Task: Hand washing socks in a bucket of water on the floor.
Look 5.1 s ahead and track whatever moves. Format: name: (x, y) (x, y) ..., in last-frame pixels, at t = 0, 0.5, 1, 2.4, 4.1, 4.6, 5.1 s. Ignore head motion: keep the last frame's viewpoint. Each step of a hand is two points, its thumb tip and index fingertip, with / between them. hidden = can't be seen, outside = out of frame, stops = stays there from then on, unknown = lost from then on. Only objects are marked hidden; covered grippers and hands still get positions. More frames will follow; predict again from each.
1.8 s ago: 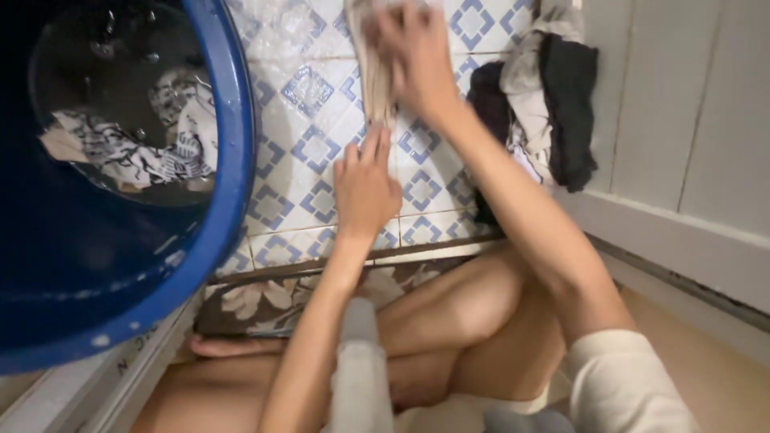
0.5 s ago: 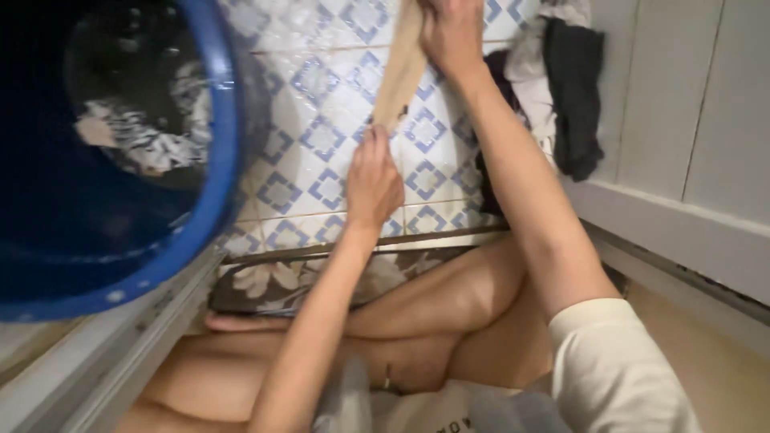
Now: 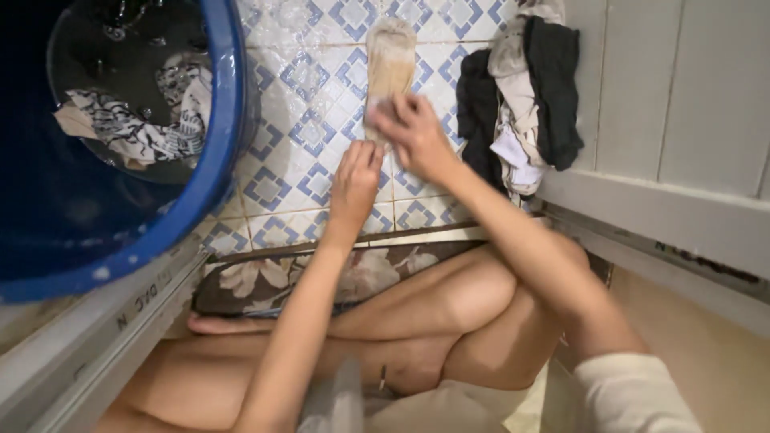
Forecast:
beige sock: (390, 75) (381, 90) (396, 82) (366, 75) hidden hidden hidden
wooden scrub brush: (383, 113) (389, 71) hidden hidden (436, 104) stops
left hand: (377, 160)/(381, 146) (377, 163)/(380, 146) (389, 173)/(391, 159) (373, 173)/(376, 162) (345, 181)/(337, 182) (349, 176)/(345, 186) (353, 179)/(347, 183)
right hand: (398, 134)/(372, 113) (402, 93)/(387, 75) (409, 22)/(402, 6) (375, 15)/outside outside outside/(430, 1) unknown

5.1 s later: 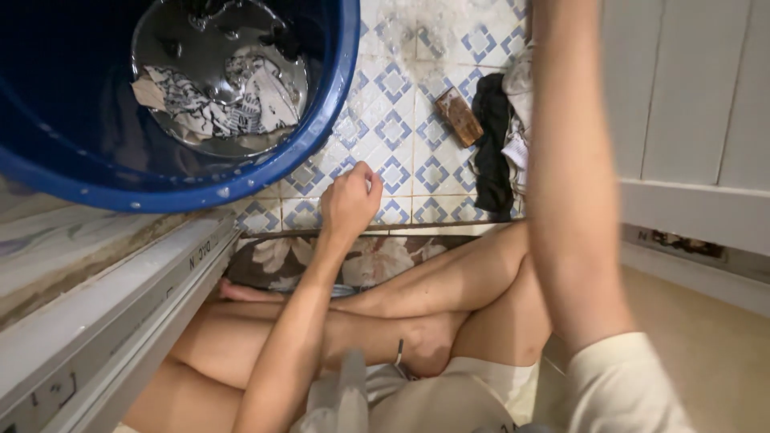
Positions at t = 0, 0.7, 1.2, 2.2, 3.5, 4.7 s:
beige sock: hidden (405, 182) (404, 139) (548, 106) (541, 103) (541, 103)
grayish beige sock: (148, 94) (148, 94) (148, 94) (148, 94) (148, 94) outside
blue plastic bucket: (174, 87) (174, 87) (174, 87) (174, 87) (219, 48) (128, 11)
left hand: (376, 174)/(369, 178) (391, 181)/(390, 177) (389, 121)/(363, 90) (551, 71)/(551, 56) (314, 196)/(307, 168) (262, 131)/(271, 136)

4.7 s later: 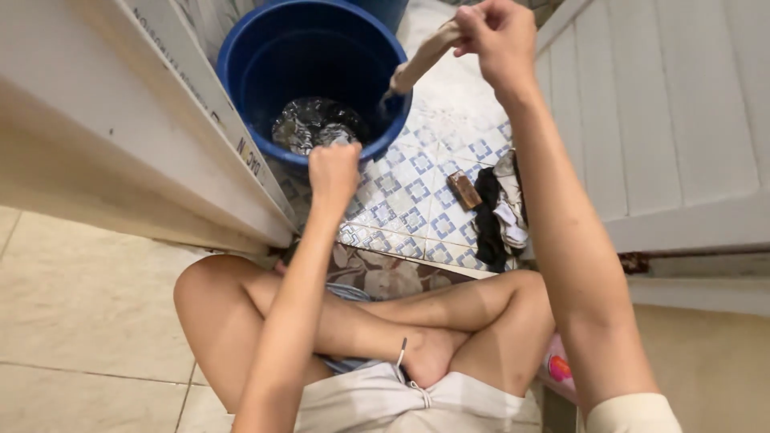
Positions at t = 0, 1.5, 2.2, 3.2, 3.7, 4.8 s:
grayish beige sock: (425, 58) hidden (437, 186) (437, 208) (441, 212) (424, 225)
blue plastic bucket: (313, 82) (297, 112) stops
left hand: (351, 156)/(355, 160) (400, 141)/(385, 101) (441, 203)/(430, 171) (437, 207)/(418, 192) (442, 219)/(434, 205) (415, 222)/(415, 220)
right hand: (461, 11)/(459, 24) (424, 122)/(427, 146) (447, 183)/(439, 165) (448, 213)/(446, 205) (443, 220)/(452, 204) (430, 224)/(432, 221)

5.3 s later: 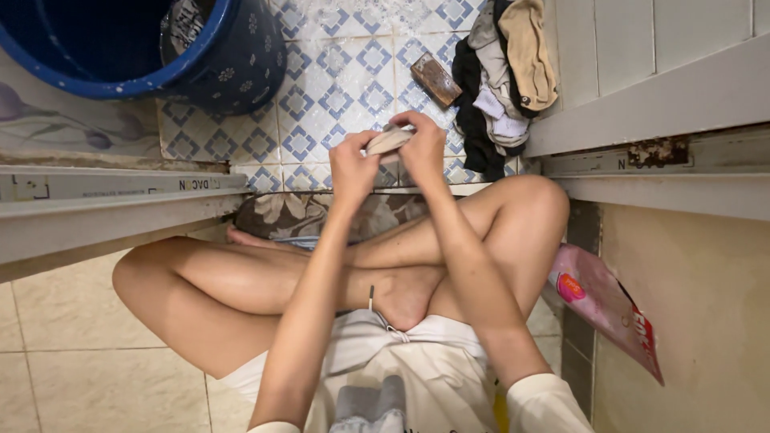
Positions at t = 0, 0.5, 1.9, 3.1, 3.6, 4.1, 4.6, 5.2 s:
grayish beige sock: (387, 141) (375, 136) (373, 139) (366, 56) (353, 76) (361, 83) (358, 88) (357, 102)
wooden scrub brush: (436, 81) (436, 81) (436, 81) (436, 81) (377, 75) (365, 87) (368, 92) (366, 83)
left hand: (372, 147)/(375, 129) (362, 116)/(372, 117) (331, 80)/(335, 83) (366, 52)/(348, 46) (356, 116)/(346, 102) (365, 121)/(339, 114) (344, 118)/(321, 110) (344, 136)/(342, 123)
right hand: (399, 130)/(393, 119) (398, 126)/(381, 128) (423, 145)/(410, 142) (418, 105)/(443, 85) (377, 91)/(378, 61) (365, 99)/(368, 78) (368, 107)/(367, 83) (366, 97)/(365, 75)

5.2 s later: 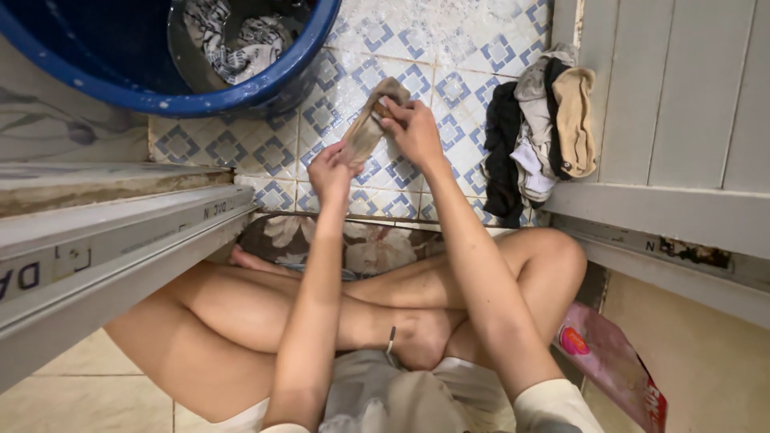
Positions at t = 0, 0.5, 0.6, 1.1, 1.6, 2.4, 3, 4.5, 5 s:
grayish beige sock: (369, 123) (375, 119) (375, 118) (365, 88) (363, 95) (380, 102) (372, 100) (379, 94) (384, 81)
wooden scrub brush: (385, 108) (387, 113) (386, 113) (374, 64) (348, 144) (361, 143) (386, 84) (362, 136) (400, 23)
left hand: (348, 154)/(347, 139) (359, 150)/(349, 150) (360, 154)/(348, 152) (349, 151)/(347, 150) (343, 147)/(339, 145) (360, 153)/(353, 153) (361, 142)/(352, 142) (357, 139)/(351, 144) (368, 145)/(358, 144)
right hand: (383, 122)/(384, 99) (385, 122)/(387, 101) (387, 118)/(391, 98) (379, 98)/(367, 71) (359, 159)/(347, 142) (380, 157)/(361, 131) (387, 103)/(380, 78) (376, 148)/(360, 121) (401, 40)/(394, 13)

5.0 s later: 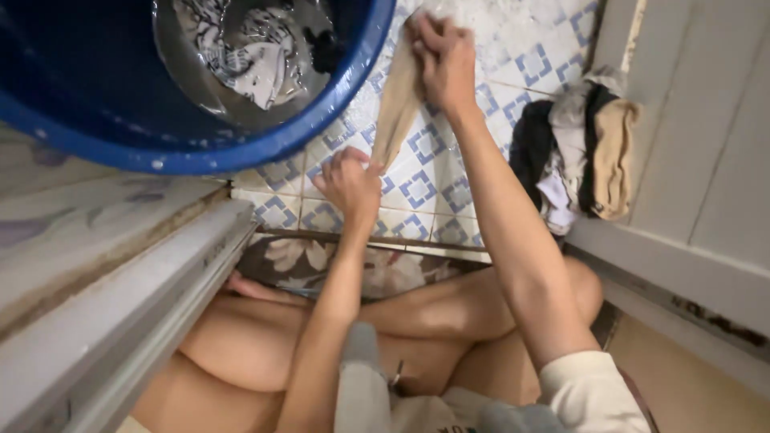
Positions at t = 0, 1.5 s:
grayish beige sock: (399, 96) (380, 115)
wooden scrub brush: (423, 34) (395, 66)
right hand: (423, 52)/(418, 22) (402, 92)/(392, 67)

